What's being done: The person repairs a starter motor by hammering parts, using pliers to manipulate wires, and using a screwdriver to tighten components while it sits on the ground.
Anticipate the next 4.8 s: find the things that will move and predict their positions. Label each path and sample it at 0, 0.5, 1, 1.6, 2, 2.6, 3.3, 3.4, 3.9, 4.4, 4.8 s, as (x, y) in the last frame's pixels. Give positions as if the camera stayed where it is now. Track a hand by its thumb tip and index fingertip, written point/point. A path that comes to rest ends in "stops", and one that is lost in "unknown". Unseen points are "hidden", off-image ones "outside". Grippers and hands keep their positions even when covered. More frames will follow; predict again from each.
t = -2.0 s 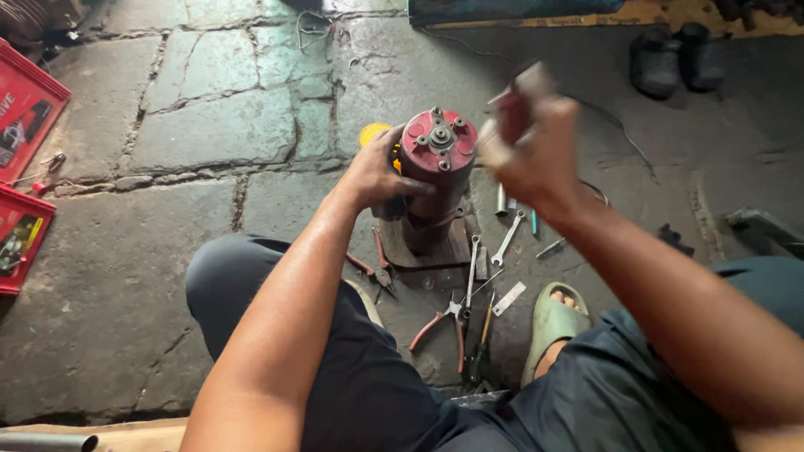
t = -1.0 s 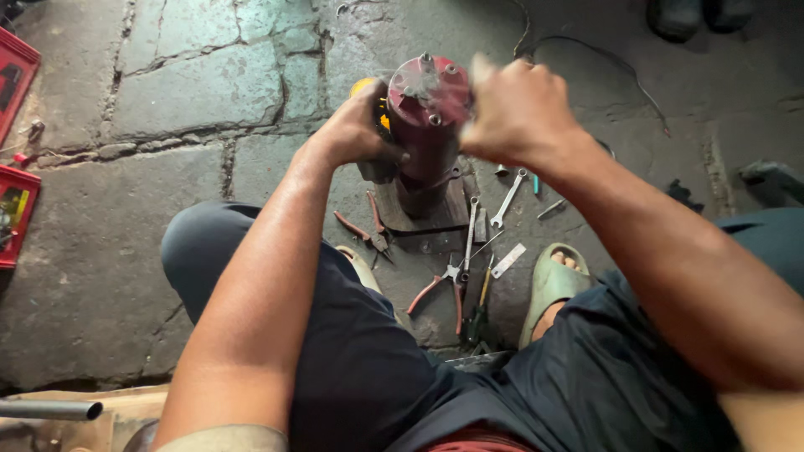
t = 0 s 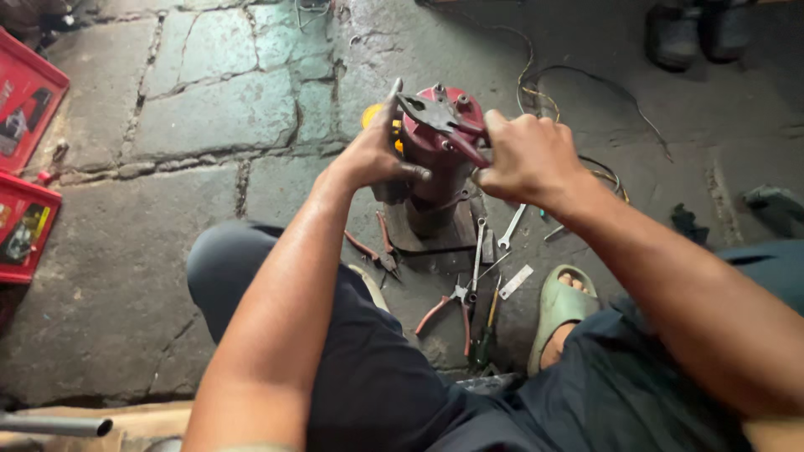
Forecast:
red starter motor: (436, 161) (441, 155) (449, 162) (428, 128) (436, 119) (428, 119) (428, 167) (432, 160) (439, 161) stops
red-handled combination pliers: (450, 126) (508, 103) (472, 123) (500, 253) (511, 268) stops
steel claw hammer: (504, 165) (504, 165) (504, 165) (504, 165) (496, 142) (508, 72) outside (503, 103) (518, 101) (470, 132) (478, 114)
left hand: (428, 176)/(395, 77) (432, 163)/(379, 77) (444, 181)/(400, 88) (445, 135)/(425, 61) (445, 144)/(427, 80) (443, 143)/(414, 78) (420, 186)/(405, 108) (431, 185)/(420, 113) (442, 180)/(414, 101) (446, 176)/(426, 107) (446, 178)/(423, 109)
right hand: (485, 150)/(499, 123) (527, 135)/(545, 105) (505, 156)/(513, 131) (503, 277)/(523, 269) (498, 204)/(515, 192) (508, 114)/(505, 120) (553, 113)/(557, 93) (530, 165)/(538, 158) (524, 139)/(537, 148) (474, 174)/(494, 174) (480, 172)/(498, 171)

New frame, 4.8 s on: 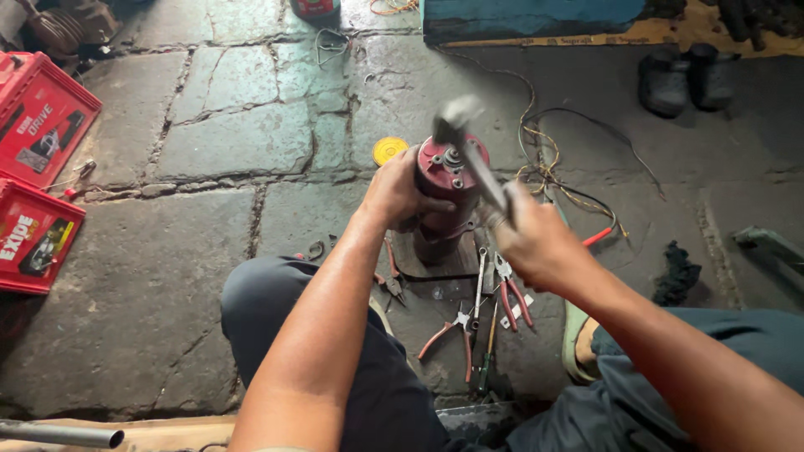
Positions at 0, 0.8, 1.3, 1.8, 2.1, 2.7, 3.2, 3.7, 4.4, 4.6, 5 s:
steel claw hammer: (482, 172) (532, 119) (491, 151) (510, 167) (530, 168) (505, 160) (489, 153) (529, 136) (548, 161) (548, 172) (531, 172)
left hand: (450, 208)/(432, 148) (447, 209)/(433, 149) (448, 210)/(433, 154) (469, 256)/(430, 229) (489, 270)/(429, 229) (493, 272)/(433, 229) (493, 273)/(428, 228) (474, 239)/(423, 212) (439, 208)/(408, 158) (424, 206)/(406, 142) (454, 209)/(429, 115)
right hand: (481, 209)/(495, 208) (531, 172)/(528, 151) (491, 196)/(495, 177) (511, 182)/(506, 186) (531, 186)/(527, 191) (513, 185)/(502, 168) (506, 196)/(491, 164) (535, 172)/(522, 164) (538, 179)/(527, 183) (534, 189)/(524, 188) (530, 193)/(523, 188)

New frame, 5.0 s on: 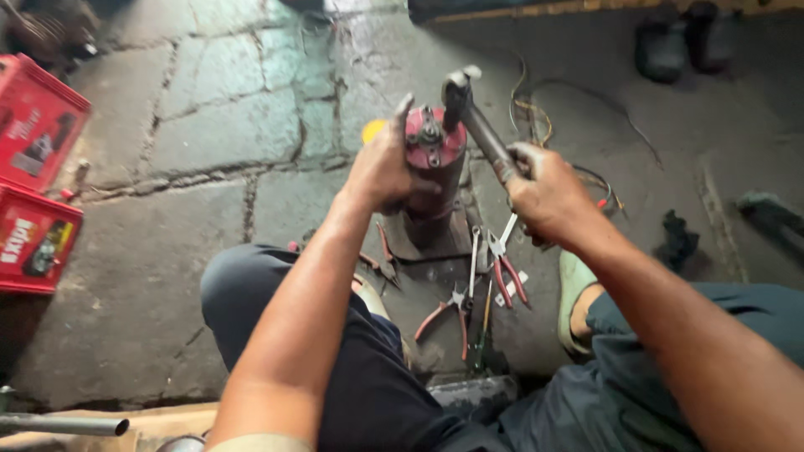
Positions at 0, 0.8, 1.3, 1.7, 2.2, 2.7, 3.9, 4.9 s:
steel claw hammer: (490, 144) (472, 142) (474, 132) (451, 154) (455, 154) (485, 136) (483, 123) (505, 101)
left hand: (435, 190)/(403, 94) (437, 181)/(385, 92) (437, 182)/(382, 94) (439, 185)/(403, 117) (437, 183)/(402, 116) stops
right hand: (503, 168)/(498, 164) (491, 177)/(483, 150) (484, 161)/(482, 148) (466, 178)/(466, 163) (476, 181)/(467, 164) (494, 158)/(494, 173) (495, 177)/(484, 148) (519, 146)/(514, 115)

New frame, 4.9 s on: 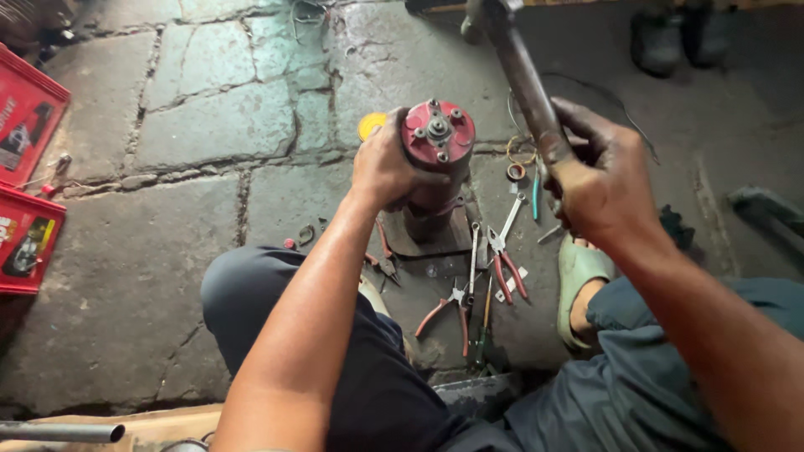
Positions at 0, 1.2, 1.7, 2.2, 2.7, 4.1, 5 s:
steel claw hammer: (531, 94) (458, 147) (511, 130) (502, 136) (477, 136) (501, 142) (506, 128)
right hand: (547, 143)/(539, 109) (474, 182)/(470, 181) (515, 157)/(515, 168) (510, 170)/(506, 164) (502, 189)/(496, 160) (504, 180)/(504, 164) (510, 178)/(519, 143)

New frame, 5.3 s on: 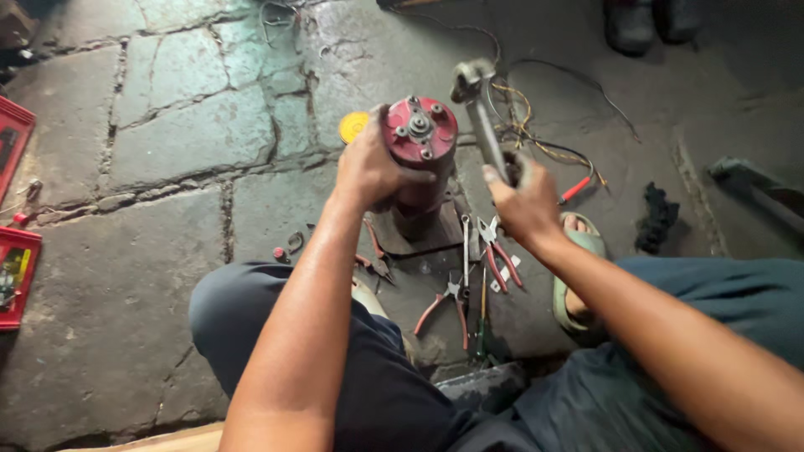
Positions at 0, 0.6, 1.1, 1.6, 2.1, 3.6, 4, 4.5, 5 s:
red starter motor: (420, 169) (413, 163) (380, 176) (372, 161) (374, 164) (416, 100) (419, 133) (435, 141) (435, 152)
steel claw hammer: (486, 132) (471, 251) (525, 205) (525, 205) (525, 205) (425, 219) (482, 209) outside (560, 57)
left hand: (431, 179)/(378, 102) (413, 194)/(381, 120) (301, 141)/(320, 142) (317, 118)/(324, 122) (318, 128)/(326, 134) (440, 41)/(402, 49) (435, 163)/(392, 78) (443, 159)/(410, 83) (444, 171)/(421, 88)
right hand: (492, 174)/(497, 173) (461, 265)/(477, 264) (440, 192)/(441, 195) (440, 179)/(439, 188) (438, 180)/(439, 182) (407, 246)/(412, 252) (480, 222)/(477, 230) outside (505, 49)/(500, 55)

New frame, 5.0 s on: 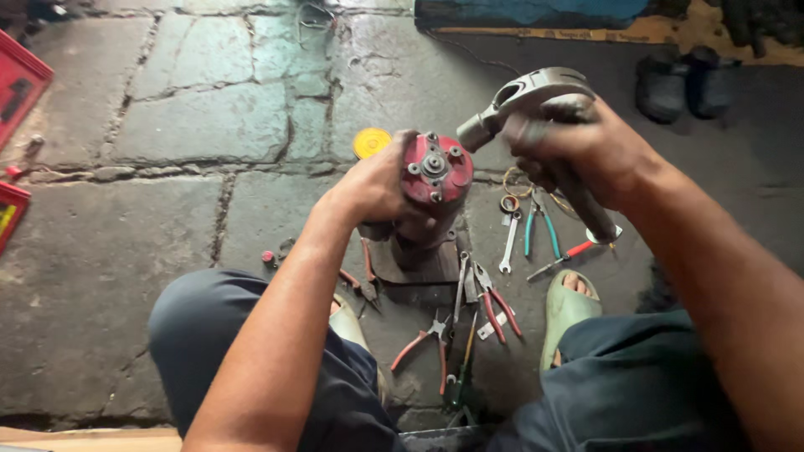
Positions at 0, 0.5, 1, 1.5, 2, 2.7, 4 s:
steel claw hammer: (559, 151) (554, 122) (553, 109) (549, 122) (541, 106) (510, 128) (477, 147)
left hand: (431, 226)/(424, 138) (440, 229)/(418, 133) (443, 225)/(420, 132) (445, 223)/(421, 130) (440, 220)/(416, 129) (441, 198)/(427, 139) (439, 205)/(426, 162)
right hand: (506, 131)/(502, 131) (480, 95)/(498, 111) (467, 75)/(478, 88) (468, 107)/(497, 118) (469, 73)/(476, 88) (445, 102)/(459, 121) (410, 135)/(431, 155)

